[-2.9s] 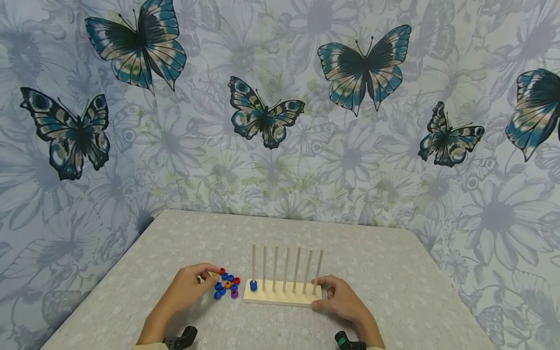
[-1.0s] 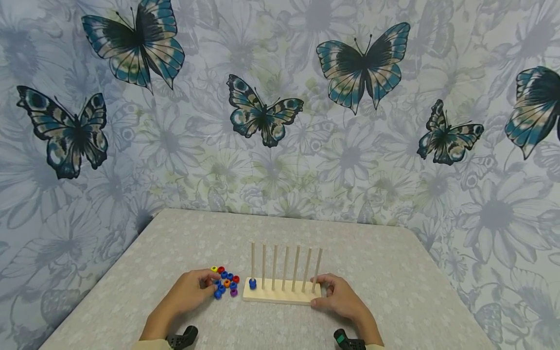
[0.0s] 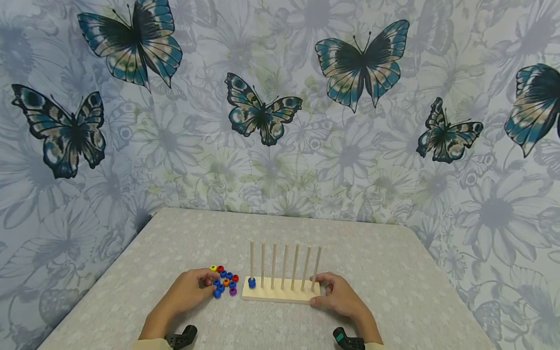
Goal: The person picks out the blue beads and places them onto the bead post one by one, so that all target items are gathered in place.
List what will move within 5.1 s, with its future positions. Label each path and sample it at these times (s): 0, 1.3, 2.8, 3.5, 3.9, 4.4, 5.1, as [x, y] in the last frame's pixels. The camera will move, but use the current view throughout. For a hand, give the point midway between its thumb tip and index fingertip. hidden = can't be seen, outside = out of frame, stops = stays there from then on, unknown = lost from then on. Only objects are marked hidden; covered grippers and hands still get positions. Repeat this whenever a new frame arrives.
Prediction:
blue bead: [216, 283] [215, 281] [217, 262] [224, 252] [230, 247] [235, 239] [240, 231]
left hand: [210, 283] [210, 281] [211, 262] [220, 253] [226, 248] [229, 240] [236, 233]

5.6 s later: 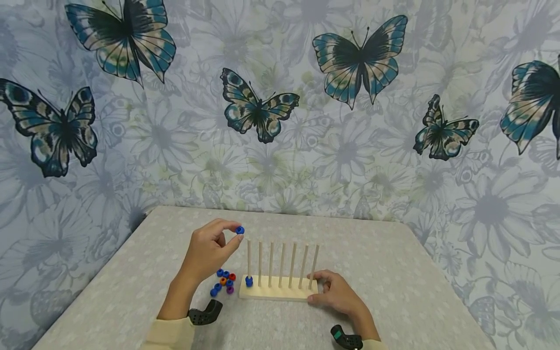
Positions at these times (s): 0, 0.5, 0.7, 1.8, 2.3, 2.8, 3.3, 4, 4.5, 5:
blue bead: [240, 230] [244, 232] [245, 233] [249, 238] [249, 240] [249, 241] [249, 242] [249, 276] stops
left hand: [235, 232] [239, 234] [240, 235] [244, 241] [244, 241] [245, 243] [244, 243] [243, 240] [235, 240] [222, 246]

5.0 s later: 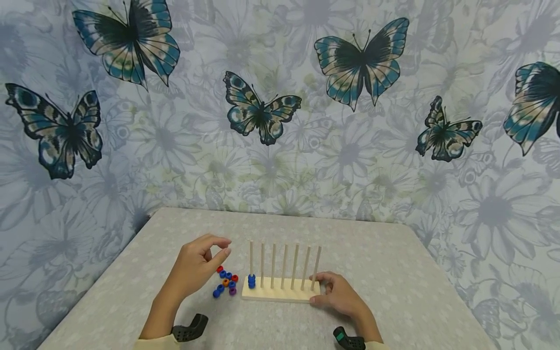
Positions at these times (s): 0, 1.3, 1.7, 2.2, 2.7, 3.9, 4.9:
left hand: [225, 247] [221, 265] [220, 267] [217, 271] [219, 286] [212, 295] [211, 296]

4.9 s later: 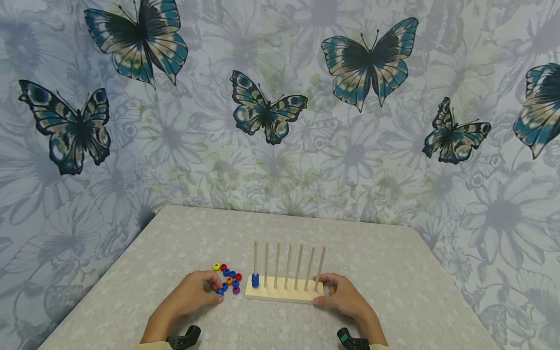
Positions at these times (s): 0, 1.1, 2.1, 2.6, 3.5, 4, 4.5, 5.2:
blue bead: [220, 291] [219, 288] [214, 270] [213, 264] [218, 258] [223, 253] [227, 243] [243, 233]
left hand: [216, 294] [215, 290] [211, 269] [210, 263] [214, 257] [219, 252] [221, 246] [239, 235]

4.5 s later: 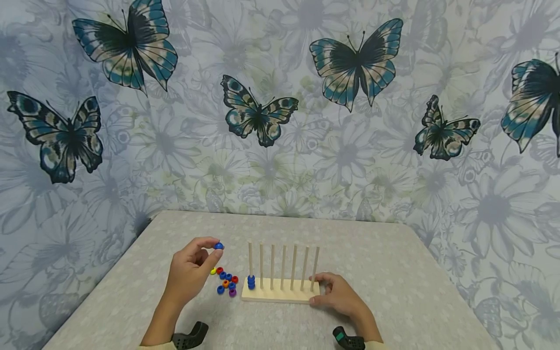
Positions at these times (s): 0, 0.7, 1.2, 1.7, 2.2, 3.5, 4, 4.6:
blue bead: [219, 246] [234, 236] [244, 234] [247, 236] [249, 237] [250, 241] [249, 242] [251, 254]
left hand: [214, 248] [231, 238] [241, 236] [245, 238] [246, 240] stops

